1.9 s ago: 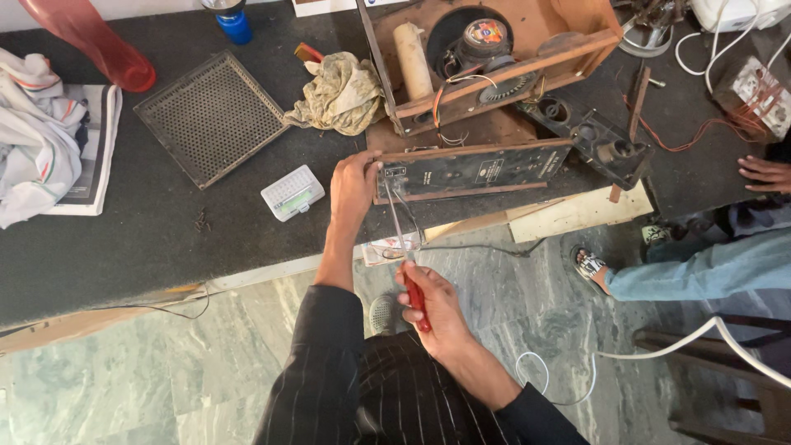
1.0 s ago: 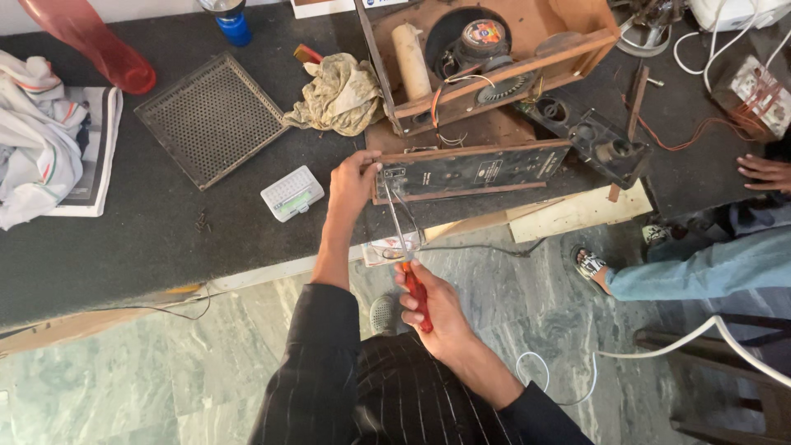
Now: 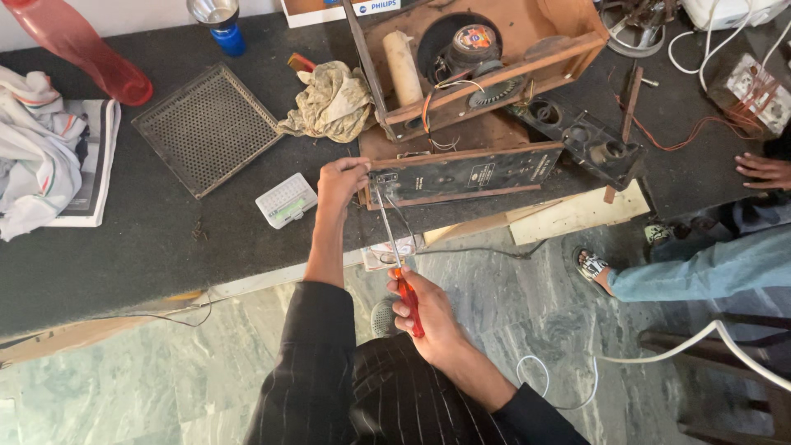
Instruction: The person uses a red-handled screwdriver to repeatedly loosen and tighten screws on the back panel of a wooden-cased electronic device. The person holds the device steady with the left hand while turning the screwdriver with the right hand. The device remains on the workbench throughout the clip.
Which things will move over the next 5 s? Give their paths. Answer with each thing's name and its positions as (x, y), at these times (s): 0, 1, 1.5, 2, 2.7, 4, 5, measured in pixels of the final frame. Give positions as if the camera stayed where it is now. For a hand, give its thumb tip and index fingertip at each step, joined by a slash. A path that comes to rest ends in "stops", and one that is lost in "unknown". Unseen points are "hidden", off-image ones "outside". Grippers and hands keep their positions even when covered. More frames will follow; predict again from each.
right hand: (408, 272)/(392, 276) (403, 273)/(396, 279) (404, 272)/(402, 279) (408, 272)/(402, 281) (408, 271)/(392, 277) (413, 267)/(405, 276) (391, 267)/(392, 261)

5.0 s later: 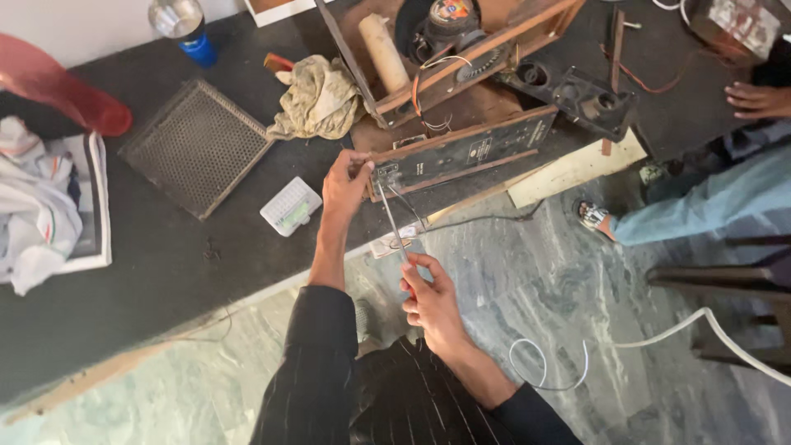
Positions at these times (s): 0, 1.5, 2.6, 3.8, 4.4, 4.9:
right hand: (405, 268)/(404, 261) (398, 270)/(411, 258) (417, 276)/(421, 269) (409, 280)/(409, 277) (406, 275)/(411, 274) (411, 273)/(404, 280)

